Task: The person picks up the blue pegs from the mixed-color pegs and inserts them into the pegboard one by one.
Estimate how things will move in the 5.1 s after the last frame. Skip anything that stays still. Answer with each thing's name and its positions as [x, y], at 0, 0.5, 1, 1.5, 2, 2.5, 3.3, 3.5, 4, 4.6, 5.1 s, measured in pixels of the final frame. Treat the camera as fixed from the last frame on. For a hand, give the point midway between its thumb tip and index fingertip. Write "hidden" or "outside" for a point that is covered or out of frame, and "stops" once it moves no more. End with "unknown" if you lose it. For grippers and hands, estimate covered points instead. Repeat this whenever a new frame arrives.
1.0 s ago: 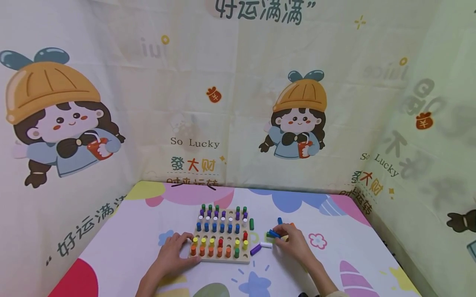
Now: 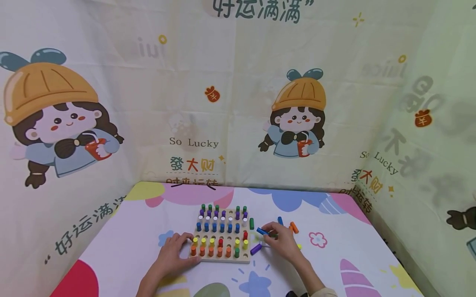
blue cylindrical peg: [262, 232] [256, 231] [251, 232] [248, 231] stops
right hand: [262, 236] [256, 235] [252, 236] [249, 233] [245, 229] [245, 228] [255, 230] [257, 230] [265, 229] [274, 227] [280, 226]

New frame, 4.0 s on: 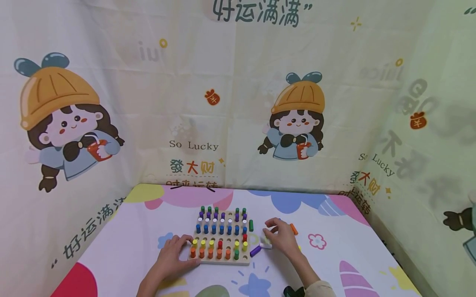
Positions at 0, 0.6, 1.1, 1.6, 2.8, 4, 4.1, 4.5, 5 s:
blue cylindrical peg: hidden hidden [280, 224] [280, 224] [280, 224] [265, 225] [265, 225] [260, 224] [255, 225]
right hand: [265, 231] [274, 228] [280, 228] [281, 229] [283, 230] [269, 232] [268, 232] [263, 231] [257, 230]

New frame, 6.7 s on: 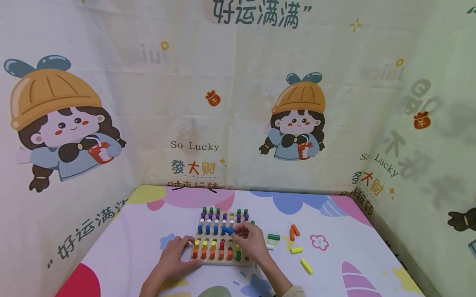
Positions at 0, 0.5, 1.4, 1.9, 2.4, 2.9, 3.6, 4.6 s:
blue cylindrical peg: [228, 231] [221, 232] [210, 235] [205, 235] [202, 237] [201, 238] [198, 233] [197, 234]
right hand: [231, 236] [223, 237] [212, 239] [207, 239] [203, 239] [202, 238] [194, 234] [199, 242]

